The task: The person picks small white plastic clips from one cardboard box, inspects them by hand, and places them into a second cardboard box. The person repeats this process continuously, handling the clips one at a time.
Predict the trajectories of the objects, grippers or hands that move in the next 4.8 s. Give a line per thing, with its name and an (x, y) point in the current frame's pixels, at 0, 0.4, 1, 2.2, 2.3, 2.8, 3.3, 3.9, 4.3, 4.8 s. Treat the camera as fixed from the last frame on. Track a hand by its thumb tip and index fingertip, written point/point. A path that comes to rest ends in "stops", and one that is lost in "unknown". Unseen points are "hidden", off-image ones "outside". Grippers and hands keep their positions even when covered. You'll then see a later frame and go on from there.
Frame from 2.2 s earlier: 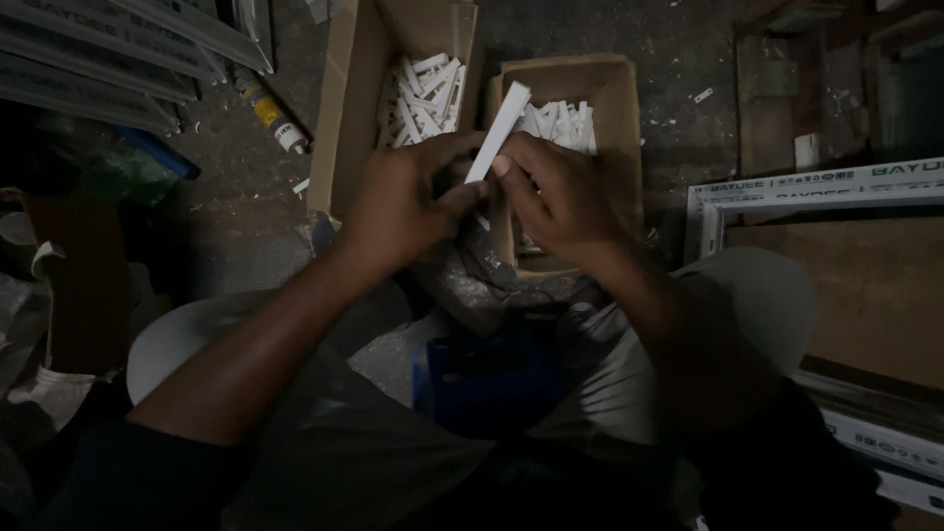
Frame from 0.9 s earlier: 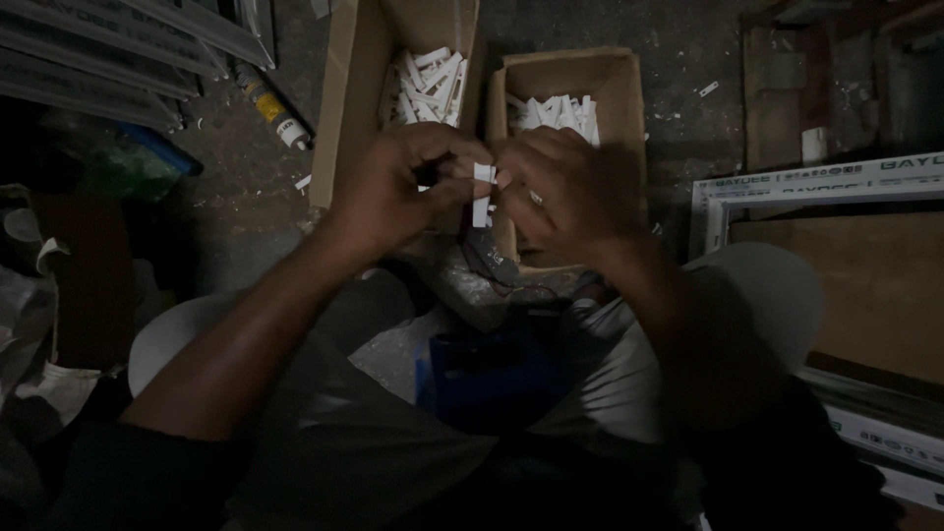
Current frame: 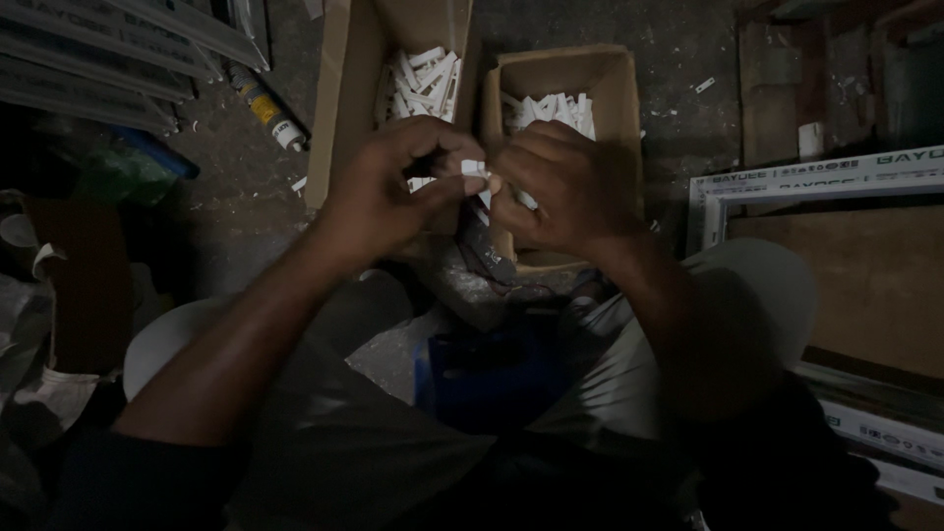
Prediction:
white plastic clip: (476, 176) (487, 207) (483, 207) (475, 238) (478, 239) (485, 238) (468, 120) (503, 119) (510, 125) (512, 129)
left hand: (477, 190)/(474, 159) (471, 200)/(492, 159) (461, 190)/(478, 166) (464, 222)/(472, 201) (461, 226)/(469, 200) (452, 230)/(461, 198) (421, 130)/(401, 115) (466, 160)/(444, 156) (476, 174)/(455, 170) (482, 180)/(465, 163)
right hand: (503, 192)/(503, 176) (501, 180)/(505, 193) (488, 172)/(479, 184) (483, 209)/(485, 206) (483, 205)/(487, 204) (478, 205)/(480, 206) (517, 140)/(515, 108) (545, 111)/(542, 74) stops

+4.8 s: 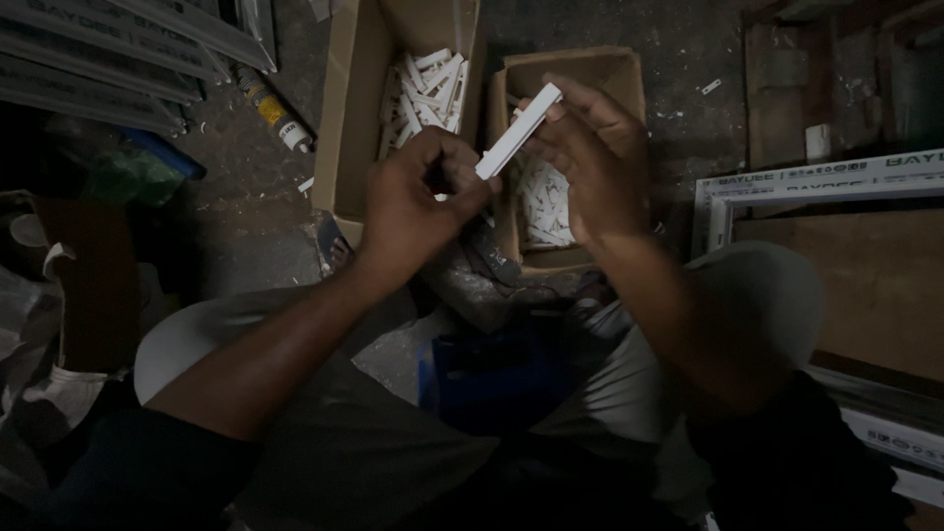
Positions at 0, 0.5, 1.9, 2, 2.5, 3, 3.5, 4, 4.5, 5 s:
white plastic clip: (519, 131) (521, 140) (485, 146) (480, 137) (497, 109) (436, 77) (524, 163) hidden hidden hidden
left hand: (489, 181)/(472, 165) (504, 198)/(487, 148) (471, 139)/(468, 135) (463, 132)/(460, 129) (476, 164)/(480, 156) (434, 136)/(431, 136) (494, 196)/(496, 169) (406, 166)/(399, 151) (406, 190)/(404, 180) (383, 87)/(388, 77)
right hand: (551, 107)/(545, 79) (556, 111)/(548, 90) (516, 143)/(515, 105) (487, 173)/(483, 150) (499, 166)/(493, 152) (565, 119)/(571, 101) (527, 149)/(518, 130) (560, 112)/(578, 67) (545, 153)/(558, 120) (534, 129)/(543, 98)

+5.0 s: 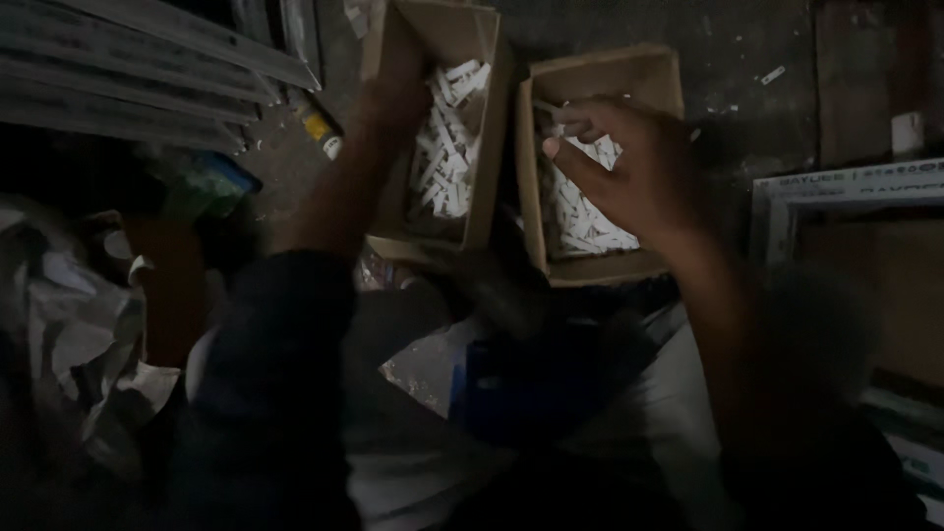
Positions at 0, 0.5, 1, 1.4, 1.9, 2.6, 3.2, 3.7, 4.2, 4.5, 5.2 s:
white plastic clip: hidden (490, 140) (480, 135) (471, 140) (470, 150) (473, 153) (478, 156) (479, 161) (495, 206) stops
left hand: (414, 101)/(419, 91) (448, 167)/(432, 145) (443, 140)/(442, 96) (433, 131)/(445, 104) (428, 132)/(436, 99) (460, 164)/(445, 111) (467, 171)/(453, 121) (471, 168)/(457, 123) (484, 205)/(476, 157) (495, 215)/(500, 162) (497, 208)/(501, 165)
right hand: (548, 147)/(559, 114) (556, 137)/(536, 124) (529, 157)/(531, 141) (504, 180)/(499, 151) (498, 199)/(506, 154) (502, 189)/(500, 161) (500, 192)/(496, 163) (497, 193)/(499, 169) (520, 175)/(510, 162) (509, 188)/(507, 183) (513, 179)/(513, 183)

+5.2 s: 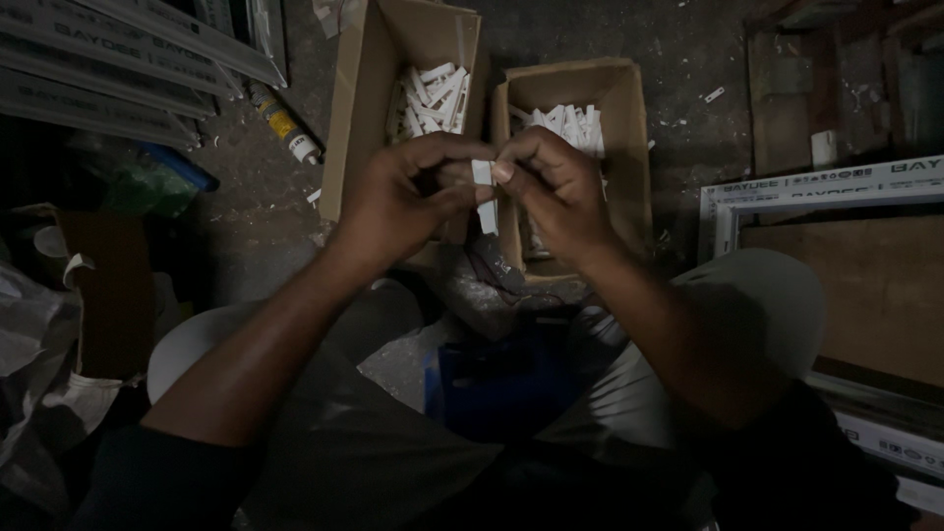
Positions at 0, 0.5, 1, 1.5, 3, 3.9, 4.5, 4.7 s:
white plastic clip: (485, 196) (489, 202) (463, 148) (469, 145) (527, 179) (582, 112) hidden hidden
left hand: (487, 197)/(491, 155) (474, 189)/(488, 157) (423, 141)/(416, 124) (442, 146)/(429, 114) (467, 200)/(467, 178) (455, 155)/(441, 98) (426, 172)/(421, 163) (433, 179)/(426, 174)
right hand: (501, 170)/(501, 174) (499, 171)/(494, 171) (488, 178)/(485, 144) (495, 170)/(490, 138) (597, 96)/(583, 89) (566, 134)/(583, 99) (570, 122)/(580, 89) (557, 136)/(572, 101)

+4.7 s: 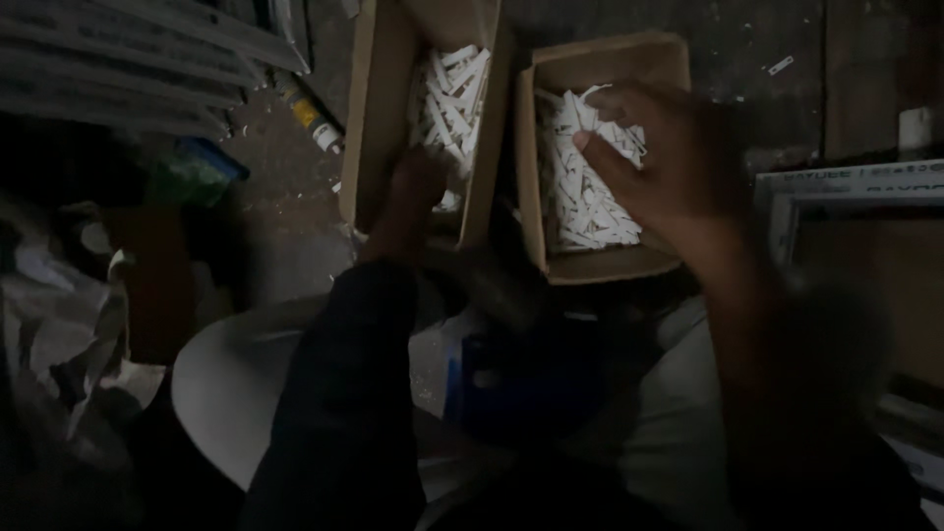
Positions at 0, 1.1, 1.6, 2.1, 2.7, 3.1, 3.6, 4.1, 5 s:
white plastic clip: hidden (490, 151) (499, 115) (482, 126) (480, 132) (490, 123) (494, 129) (485, 128) (497, 152)
left hand: (456, 169)/(449, 163) (477, 181)/(491, 140) (461, 129)/(457, 80) (455, 128)/(448, 81) (460, 132)/(448, 80) (470, 136)/(454, 79) (470, 138)/(460, 89) (456, 122)/(449, 72) (489, 176)/(481, 110)
right hand: (581, 137)/(600, 96) (517, 160)/(513, 123) (543, 139)/(534, 124) (518, 170)/(514, 159) (509, 183)/(508, 165) (526, 161)/(527, 139) (527, 163)/(530, 140) (542, 150)/(527, 144) (529, 159)/(515, 152)

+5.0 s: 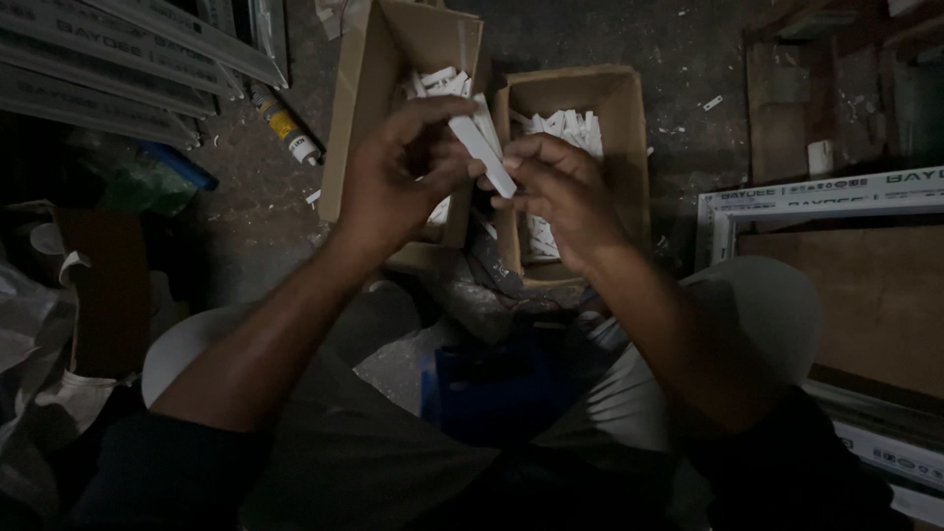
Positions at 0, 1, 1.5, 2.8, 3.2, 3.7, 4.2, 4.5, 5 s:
white plastic clip: (484, 152) (492, 171) (570, 160) hidden hidden hidden hidden hidden hidden
white plastic clip: hidden hidden hidden hidden hidden (474, 164) (483, 168) (493, 203) (499, 194)
left hand: (478, 171)/(474, 109) (457, 190)/(468, 167) (463, 166)/(455, 114) (434, 185)/(436, 171) (409, 94)/(393, 78) (444, 160)/(437, 113) (464, 175)/(456, 163) (479, 208)/(464, 199) (463, 182)/(459, 183)
right hand: (512, 161)/(497, 155) (618, 79)/(617, 59) (567, 176)/(558, 158) (545, 210)/(546, 168) (528, 176)/(532, 144) (484, 183)/(475, 179) (495, 187)/(483, 169) (498, 188)/(486, 156) (535, 142)/(530, 137)

